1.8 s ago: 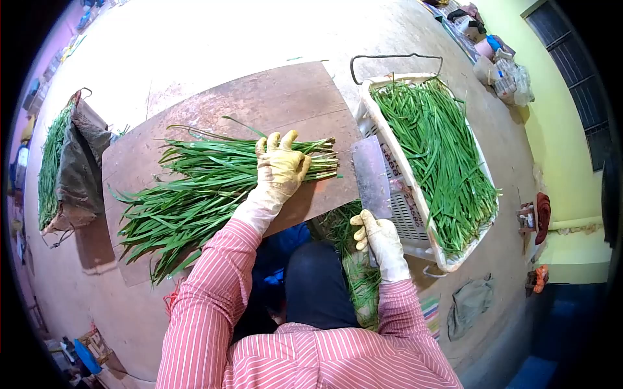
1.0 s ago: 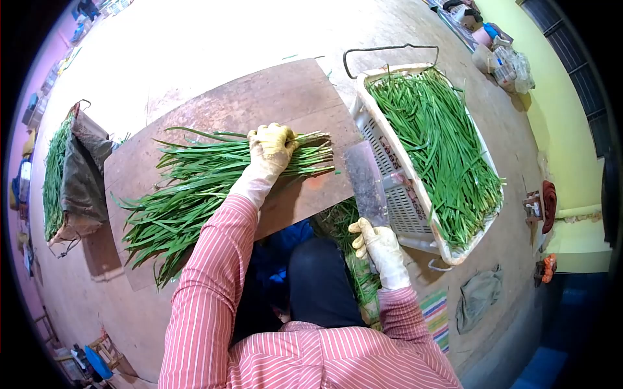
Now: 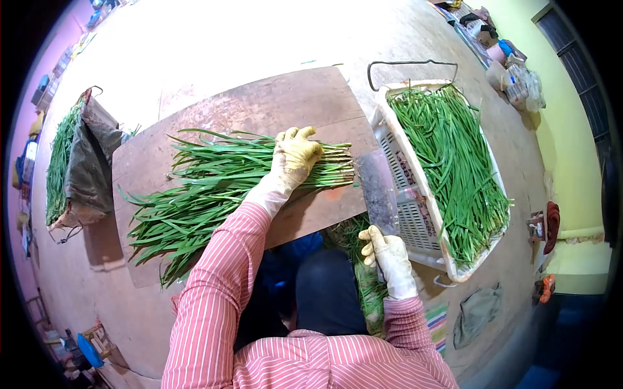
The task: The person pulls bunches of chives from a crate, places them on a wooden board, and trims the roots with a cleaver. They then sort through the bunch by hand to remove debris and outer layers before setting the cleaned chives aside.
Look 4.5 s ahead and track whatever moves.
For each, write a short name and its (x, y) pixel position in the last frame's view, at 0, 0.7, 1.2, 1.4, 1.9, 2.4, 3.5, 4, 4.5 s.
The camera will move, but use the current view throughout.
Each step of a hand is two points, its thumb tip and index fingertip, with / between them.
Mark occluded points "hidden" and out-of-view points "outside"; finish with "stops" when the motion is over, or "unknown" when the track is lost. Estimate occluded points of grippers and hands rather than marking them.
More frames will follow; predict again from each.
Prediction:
metal cleaver: (378, 193) (370, 174) (374, 171) (351, 171) (357, 165) (399, 193) (388, 192) (370, 176) (369, 171)
left hand: (317, 157)/(320, 149) (316, 147)/(319, 135) (313, 145)/(317, 135) (313, 145)/(317, 134) (314, 148)/(317, 135) (320, 202)/(324, 138) (317, 161)/(319, 134) (316, 147)/(320, 132) (318, 149)/(319, 134)
right hand: (373, 229)/(362, 239) (365, 210)/(358, 222) (373, 203)/(368, 219) (362, 204)/(358, 220) (358, 198)/(354, 213) (390, 225)/(378, 237) (380, 225)/(368, 237) (367, 211)/(358, 227) (366, 205)/(358, 220)

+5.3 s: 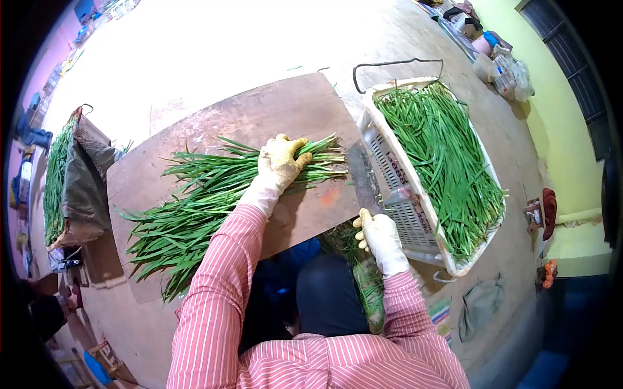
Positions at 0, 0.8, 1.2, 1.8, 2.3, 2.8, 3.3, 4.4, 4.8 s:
metal cleaver: (363, 179) (385, 213) (405, 247) (383, 192) (366, 180) (351, 178) (343, 152) (393, 247) (375, 260)
large bunch of green chives: (253, 167) (260, 166) (264, 171) (267, 173) (261, 178) (255, 178) (257, 176) stops
left hand: (309, 156)/(305, 141) (314, 188)/(315, 138) (325, 190)/(331, 136) (336, 188)/(330, 149) (329, 182)/(329, 153) (328, 182)/(325, 156) (326, 180)/(325, 159) (296, 196)/(315, 162) (299, 192)/(303, 184)
right hand: (362, 210)/(355, 227) (382, 256)/(379, 256) (405, 261)/(397, 267) (388, 224)/(376, 244) (378, 209)/(365, 237) (363, 208)/(353, 238) (347, 175)/(338, 203) (389, 270)/(381, 280) (376, 271)/(382, 271)

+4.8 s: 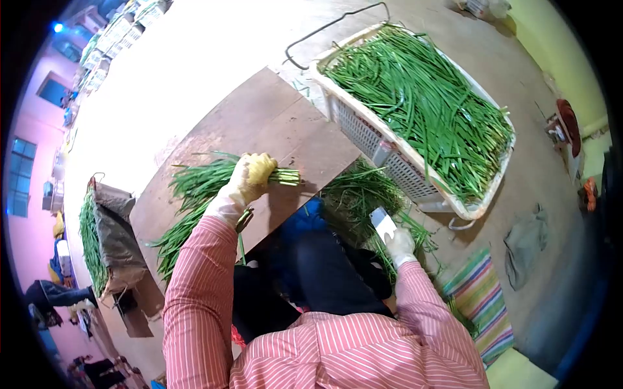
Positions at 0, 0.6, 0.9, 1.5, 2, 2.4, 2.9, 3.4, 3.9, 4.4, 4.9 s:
metal cleaver: (383, 224) (378, 230) (375, 234) (371, 240) stops
large bunch of green chives: (229, 176) (263, 156) (259, 170) (243, 140) (251, 129) (237, 138) (263, 151) (256, 157) stops
left hand: (267, 179)/(268, 171) (261, 190)/(258, 161) (250, 193)/(290, 191) (267, 179)/(280, 156) (288, 192)/(292, 167) (264, 161)/(281, 145) (259, 165)/(265, 172) (247, 186)/(255, 183) (255, 189)/(266, 191) (279, 192)/(291, 195) (236, 192)/(253, 187)
right hand: (385, 234)/(393, 233) (280, 200)/(281, 209) (283, 219)/(280, 232) (257, 202)/(267, 156) (253, 181)/(254, 175) (268, 201)/(279, 150) (312, 156)/(318, 154) (307, 181)/(308, 174) (300, 182)/(305, 177) (286, 210)/(292, 209) (359, 223)/(369, 219)

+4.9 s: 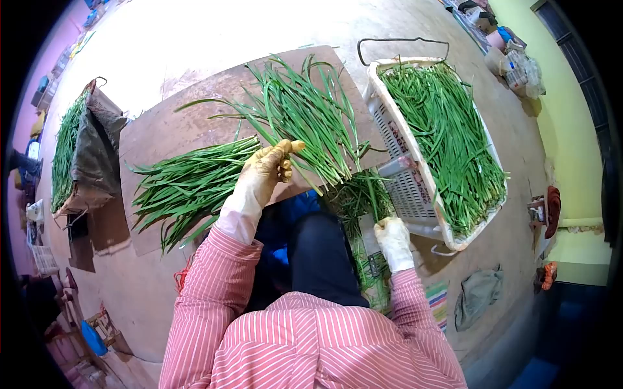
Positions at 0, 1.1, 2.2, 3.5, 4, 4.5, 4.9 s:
small bunch of green chives: (265, 136) (257, 152) (291, 145) (292, 150) (285, 145) (290, 151) (304, 152)
left hand: (284, 146)/(298, 148) (278, 160)/(292, 160) (304, 155)/(320, 164) (308, 163)/(325, 159) (298, 155)/(319, 152) (303, 159)/(323, 157) (317, 168)/(328, 167)
right hand: (369, 219)/(376, 219) (357, 159)/(367, 160) (344, 185)/(332, 195) (319, 180)/(316, 178) (363, 197)/(368, 190) (319, 189)/(320, 183) (332, 181)/(326, 182)

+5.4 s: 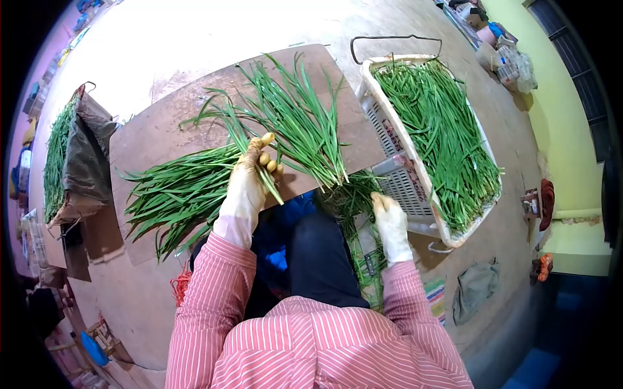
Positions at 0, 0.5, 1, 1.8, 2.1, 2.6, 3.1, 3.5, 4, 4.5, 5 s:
small bunch of green chives: (240, 138) (266, 140) (289, 150) (259, 136) (275, 147) (235, 136) (250, 137) (255, 137) (294, 156) (263, 140) (236, 143)
left hand: (256, 138)/(269, 135) (284, 149)/(300, 150) (303, 158)/(316, 162) (286, 147)/(298, 148) (297, 158)/(310, 159) (261, 137)/(273, 137) (264, 145)/(281, 144) (273, 146)/(289, 146) (314, 170)/(327, 172) (286, 151)/(298, 145) (255, 141)/(273, 134)
right hand: (375, 201)/(377, 197) (328, 163)/(346, 167) (321, 171)/(323, 176) (352, 207)/(356, 206) (308, 183)/(311, 183) (374, 232)/(379, 232) (340, 152)/(350, 155) (352, 160)/(358, 163) (330, 200)/(337, 198) (375, 193)/(368, 189) (347, 182)/(355, 189)

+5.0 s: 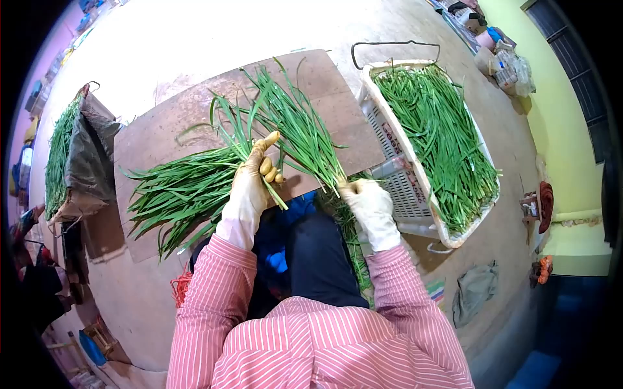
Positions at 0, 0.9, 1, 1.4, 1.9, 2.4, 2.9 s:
small bunch of green chives: (241, 142) (280, 155) (271, 145) (253, 146) (274, 149) (185, 199) (185, 190)
left hand: (260, 140)/(277, 134) (306, 167)/(312, 172) (298, 161)/(306, 166) (270, 150)/(286, 153) (295, 159)/(309, 166) (201, 198)/(220, 198) (231, 199)/(226, 186)
right hand: (348, 181)/(355, 189) (327, 194)/(321, 195) (339, 201)/(334, 201) (337, 185)/(337, 177) (306, 201)/(301, 196) (251, 182)/(246, 176) (236, 164)/(240, 159)

